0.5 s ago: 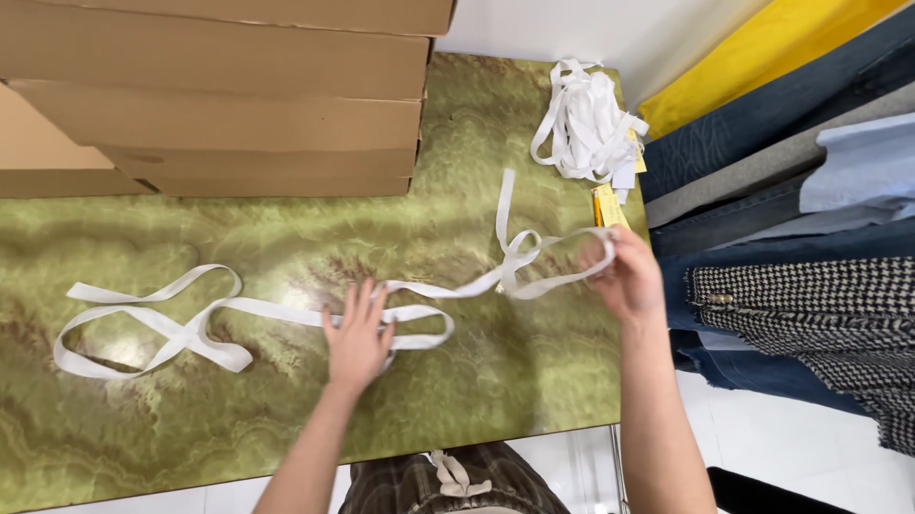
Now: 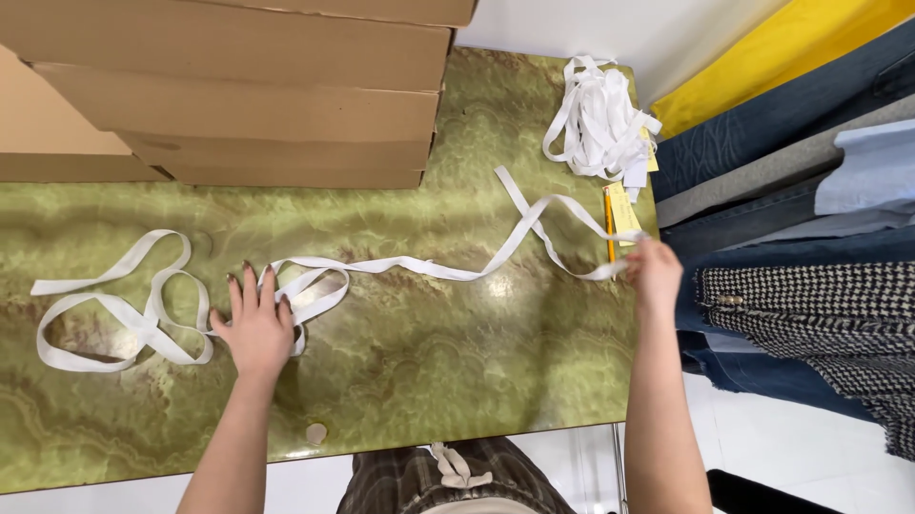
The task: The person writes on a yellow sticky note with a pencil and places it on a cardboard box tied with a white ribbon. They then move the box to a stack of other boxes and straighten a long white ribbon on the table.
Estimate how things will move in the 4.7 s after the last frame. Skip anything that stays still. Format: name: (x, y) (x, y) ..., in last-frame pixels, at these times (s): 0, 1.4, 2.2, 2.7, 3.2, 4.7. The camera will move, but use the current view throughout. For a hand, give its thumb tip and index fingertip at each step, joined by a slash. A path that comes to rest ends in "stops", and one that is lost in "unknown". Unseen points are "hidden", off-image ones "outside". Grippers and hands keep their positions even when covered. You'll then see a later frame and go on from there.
long white ribbon: (379, 266) (311, 314) (283, 277) (301, 292) (300, 297) (168, 308)
left hand: (283, 300)/(270, 269) (155, 344)/(150, 345) (190, 340)/(181, 312) (148, 332)/(149, 333) (121, 328)/(120, 325) (67, 325)/(56, 287)
right hand: (640, 241)/(638, 246) (383, 312)/(379, 259) (396, 288)/(396, 268) (442, 270)/(442, 265) (466, 267)/(474, 256) (225, 327)/(248, 283)

